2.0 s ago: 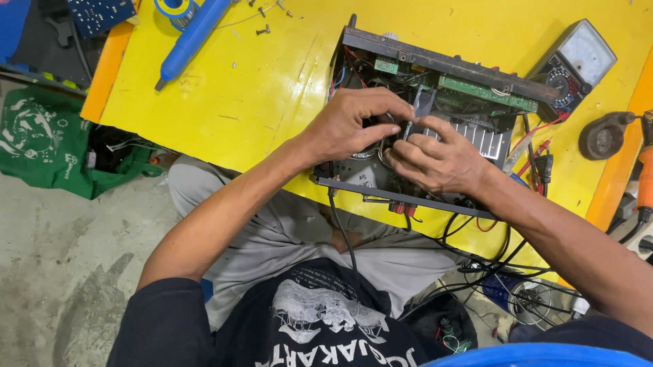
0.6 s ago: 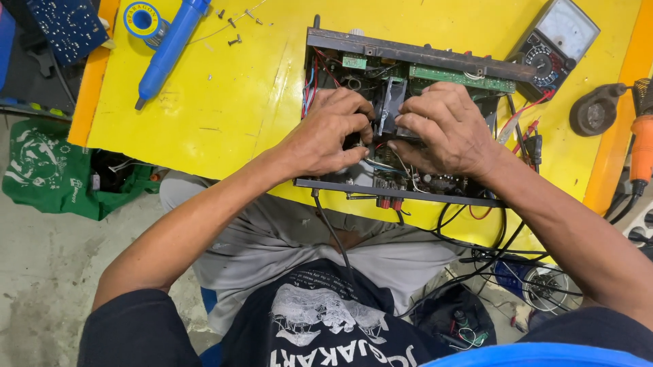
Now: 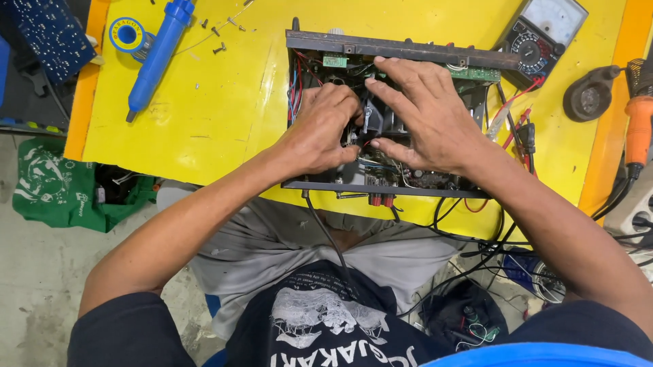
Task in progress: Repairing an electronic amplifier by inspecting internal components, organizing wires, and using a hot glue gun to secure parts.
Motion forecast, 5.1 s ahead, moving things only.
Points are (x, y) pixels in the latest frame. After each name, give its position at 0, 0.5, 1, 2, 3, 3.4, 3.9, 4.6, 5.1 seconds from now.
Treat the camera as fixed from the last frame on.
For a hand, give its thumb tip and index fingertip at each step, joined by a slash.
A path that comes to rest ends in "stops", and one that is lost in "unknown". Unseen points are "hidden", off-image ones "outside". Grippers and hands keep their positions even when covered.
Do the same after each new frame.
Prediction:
black power plug with cord: (527, 137) (527, 137) (527, 137) (527, 137) (527, 137) (527, 137) (527, 137) (527, 137) (546, 147)
small black cooling fan: (371, 112) (373, 116) (371, 116) (378, 104) (389, 105) stops
left hand: (355, 149)/(355, 121) (354, 149)/(356, 125) (353, 147)/(356, 127) (358, 152)/(359, 126) (361, 131)/(370, 105) (365, 128)/(384, 103) (359, 161)/(373, 124) (396, 338)/(386, 320) (392, 310)/(405, 267)
right hand: (374, 140)/(372, 81) (374, 139)/(367, 84) (374, 138)/(366, 86) (402, 175)/(410, 140) (515, 170)/(502, 157) (536, 198)/(530, 183) (542, 252)/(568, 243) (453, 288)/(448, 272) (543, 163)/(555, 167)

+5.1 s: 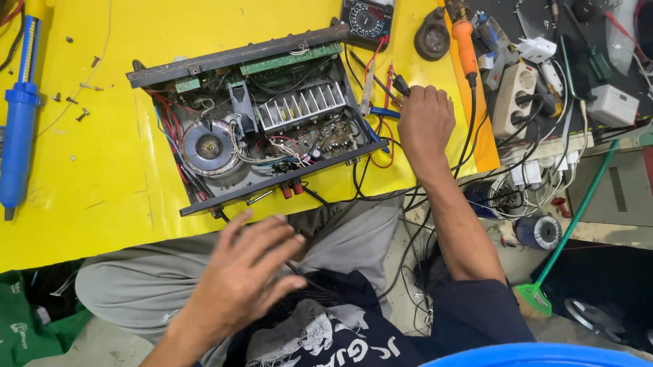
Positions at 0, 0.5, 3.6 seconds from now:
black power plug with cord: (402, 87) (585, 69) hidden
left hand: (307, 283)/(300, 239) (172, 90)/(168, 67) (163, 114)/(156, 92)
right hand: (404, 100)/(413, 98) (589, 77)/(597, 75) unknown

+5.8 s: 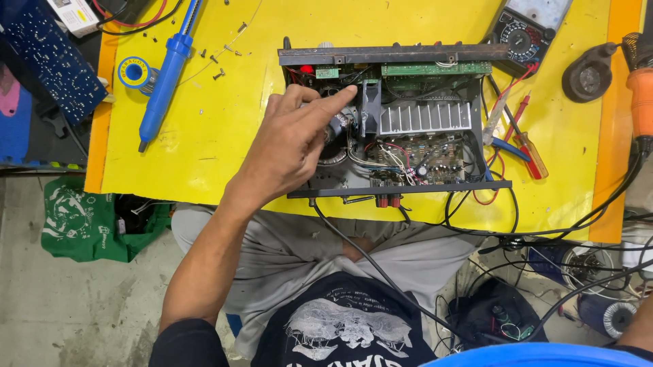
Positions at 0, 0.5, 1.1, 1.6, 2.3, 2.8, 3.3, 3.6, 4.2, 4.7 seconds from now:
black power plug with cord: hidden hidden (482, 269) (394, 243) (396, 255) (394, 253) (358, 242) (363, 250) stops
grey hot glue gun: hidden hidden outside outside outside outside (608, 149) (426, 186) (378, 170) (376, 168)
left hand: (319, 132)/(351, 90) (321, 133)/(347, 89) (461, 326)/(479, 271) (402, 253)/(413, 245) (405, 265)/(414, 255) (403, 264)/(411, 252) (369, 253)/(379, 239) (375, 262)/(383, 247) stops

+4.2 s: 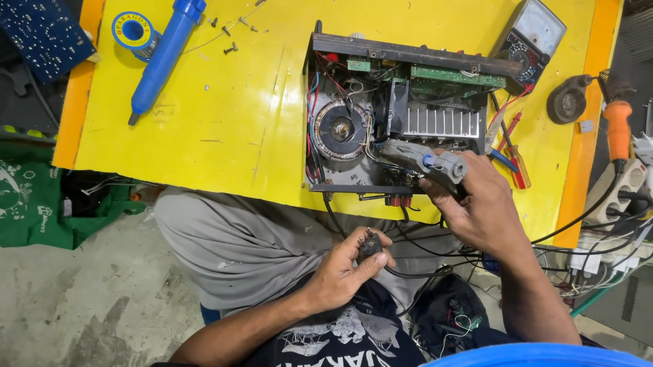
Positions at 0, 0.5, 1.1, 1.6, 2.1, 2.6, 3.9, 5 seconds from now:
black power plug with cord: (369, 246) (370, 243) (369, 241) (369, 240) (369, 241) (369, 240) (367, 237) (370, 210)
grey hot glue gun: (426, 163) (423, 161) (421, 162) (421, 165) (423, 169) (418, 169) (418, 168) (431, 177)
left hand: (383, 258)/(389, 244) (381, 256)/(388, 243) (380, 255)/(387, 242) (379, 253)/(386, 241) (379, 253)/(386, 240) (379, 253)/(386, 240) (376, 252)/(368, 232) (429, 176)/(434, 171)
right hand: (426, 189)/(429, 157) (425, 185)/(430, 157) (424, 186)/(429, 157) (425, 187)/(427, 160) (430, 193)/(428, 160) (428, 189)/(427, 158) (428, 190)/(428, 160) (426, 187)/(432, 171)

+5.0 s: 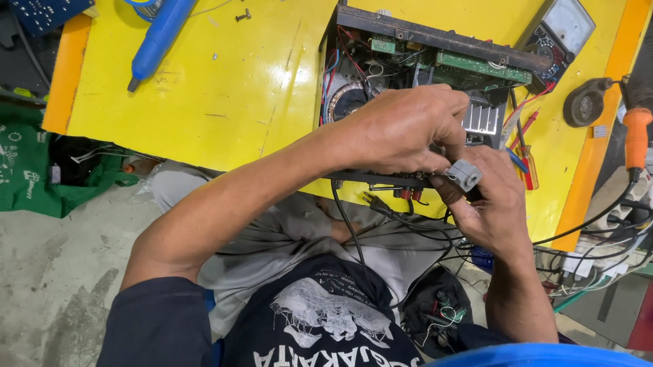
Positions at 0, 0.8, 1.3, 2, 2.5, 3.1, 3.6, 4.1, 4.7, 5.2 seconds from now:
left hand: (443, 171)/(450, 166) (438, 171)/(433, 159) (431, 170)/(431, 159) (433, 171)/(434, 160) (435, 175)/(434, 163) (434, 174)/(436, 164) (434, 172)/(434, 163) stops

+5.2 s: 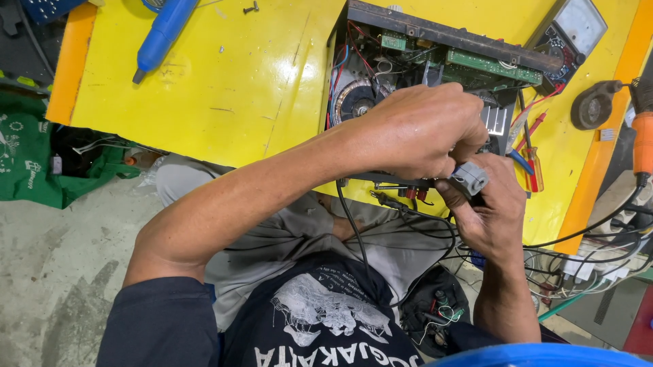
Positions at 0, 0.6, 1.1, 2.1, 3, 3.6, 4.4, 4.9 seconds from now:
grey hot glue gun: (464, 175) (470, 178) (469, 177) (466, 173) (475, 166) (476, 163) (468, 168) (468, 175)
left hand: (439, 171)/(447, 163) (446, 177)/(454, 165) (445, 175)/(455, 165) (444, 170)/(452, 163) (442, 160)/(457, 155) (443, 158)/(456, 152) (441, 162)/(450, 160) (443, 166)/(453, 161)

